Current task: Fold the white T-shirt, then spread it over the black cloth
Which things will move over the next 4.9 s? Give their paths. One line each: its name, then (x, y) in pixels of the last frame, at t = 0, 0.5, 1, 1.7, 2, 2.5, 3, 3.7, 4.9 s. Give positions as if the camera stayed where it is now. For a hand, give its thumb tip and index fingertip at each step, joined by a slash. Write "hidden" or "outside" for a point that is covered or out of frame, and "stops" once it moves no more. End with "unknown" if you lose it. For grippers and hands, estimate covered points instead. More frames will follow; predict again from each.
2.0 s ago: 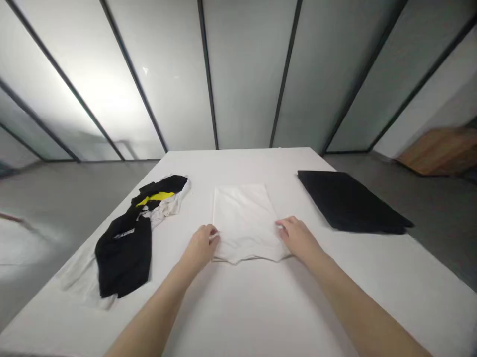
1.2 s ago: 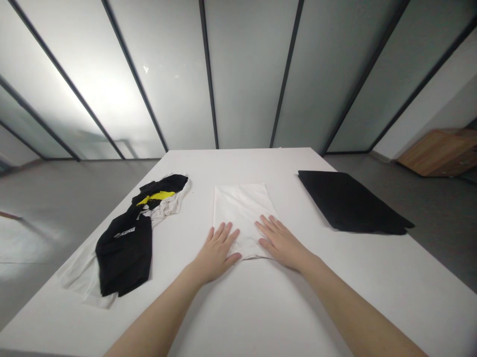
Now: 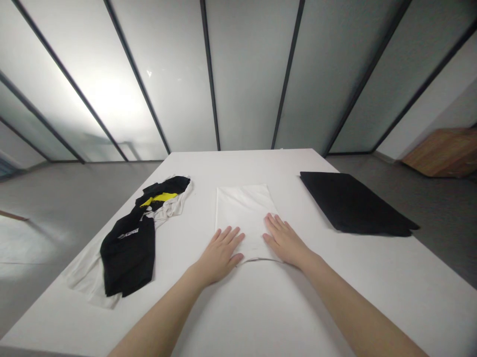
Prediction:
white T-shirt: (247, 221) (244, 246) (247, 250) (247, 280) (249, 281) (249, 281) (248, 273) (244, 266) (248, 267)
left hand: (242, 255)/(245, 237) (237, 244)/(235, 248) (240, 245)/(237, 239) (241, 250)/(244, 236) (242, 250)/(242, 230) (242, 249)/(240, 229) (235, 237)/(231, 222) (225, 222)/(221, 211) (217, 214)/(208, 218)
right hand: (264, 234)/(264, 219) (247, 253)/(246, 253) (253, 243)/(251, 238) (245, 255)/(241, 240) (246, 246)/(245, 229) (260, 220)/(259, 208) (271, 211)/(264, 210) (258, 221)/(256, 210) (269, 212)/(274, 217)

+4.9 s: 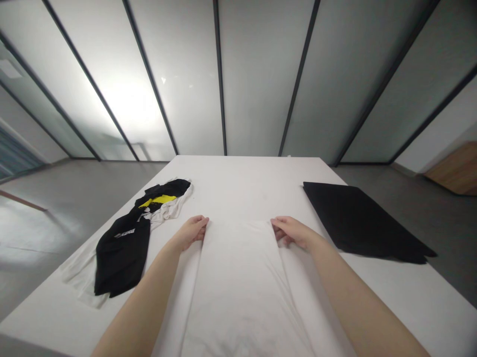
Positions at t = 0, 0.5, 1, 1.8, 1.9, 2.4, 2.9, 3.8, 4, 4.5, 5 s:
white T-shirt: (240, 280) (241, 281) (242, 277) (243, 268) (243, 268) (244, 267) (244, 264) (243, 236) (243, 234) (243, 216) (241, 215)
right hand: (267, 223)/(272, 228) (269, 227)/(285, 238) (267, 225)/(272, 228) (267, 214)/(266, 216) (267, 213)/(266, 215) (262, 220)/(262, 211) (264, 222)/(265, 211) (267, 226)/(262, 219) (270, 244)/(263, 241) (281, 207)/(271, 214) (271, 232)/(268, 228)

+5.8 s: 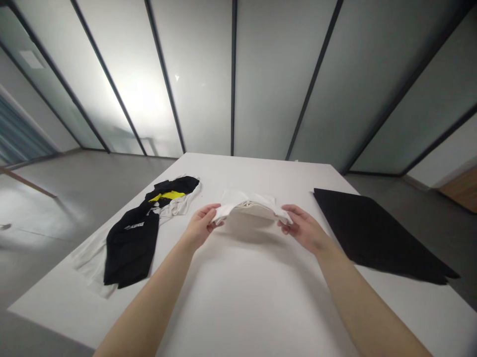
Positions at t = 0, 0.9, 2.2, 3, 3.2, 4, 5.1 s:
white T-shirt: (250, 203) (251, 205) (249, 217) (242, 249) (242, 251) (247, 238) (247, 238)
left hand: (220, 214)/(223, 213) (217, 211)/(221, 210) (218, 229)/(219, 225) (224, 222)/(228, 218) (223, 224)/(225, 217) (240, 241)/(239, 225) (232, 235)/(231, 221)
right hand: (283, 219)/(277, 215) (286, 213)/(276, 206) (279, 227)/(273, 220) (266, 227)/(263, 220) (266, 231)/(263, 222) (259, 237)/(261, 222) (235, 219)/(234, 208)

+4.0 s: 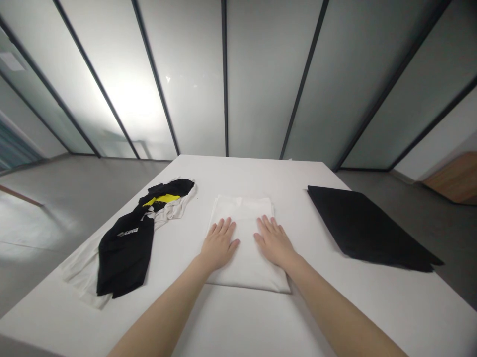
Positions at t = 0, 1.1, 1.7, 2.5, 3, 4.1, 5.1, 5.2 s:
white T-shirt: (244, 238) (244, 238) (244, 238) (251, 279) (248, 278) (257, 286) stops
left hand: (237, 242)/(235, 225) (230, 236)/(228, 222) (230, 237)/(222, 222) (214, 228)/(214, 231) (209, 225)/(209, 224) (229, 230)/(222, 219) (225, 222)/(224, 234) (224, 220)/(227, 229)
right hand: (256, 236)/(258, 221) (232, 220)/(230, 209) (241, 206)/(245, 196) (270, 225)/(275, 216) (271, 220)/(268, 217) (284, 245)/(280, 228) (281, 244)/(302, 254) (280, 243)/(292, 248)

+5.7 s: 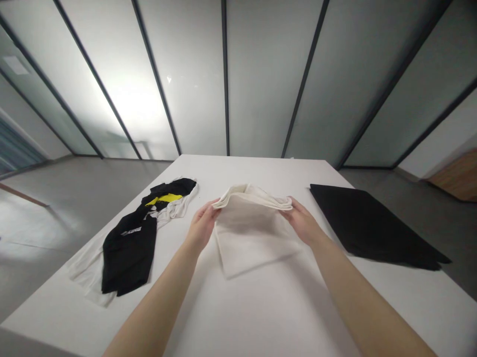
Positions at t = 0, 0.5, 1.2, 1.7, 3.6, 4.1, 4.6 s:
white T-shirt: (253, 226) (247, 209) (248, 210) (248, 219) hidden (362, 214) (351, 206)
left hand: (213, 206)/(220, 207) (231, 223)/(228, 228) (249, 238)/(247, 238) (233, 225)/(234, 228) (208, 216)/(211, 224) (210, 217)/(212, 226) (211, 219)/(211, 228)
right hand: (280, 207)/(275, 206) (273, 222)/(277, 218) (269, 214)/(266, 211) (262, 228)/(259, 217) unknown

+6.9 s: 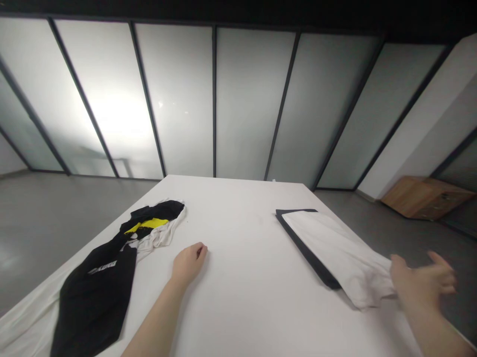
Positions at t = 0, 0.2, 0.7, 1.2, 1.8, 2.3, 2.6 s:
white T-shirt: (339, 248) (339, 248) (340, 247) (333, 247) (332, 240) stops

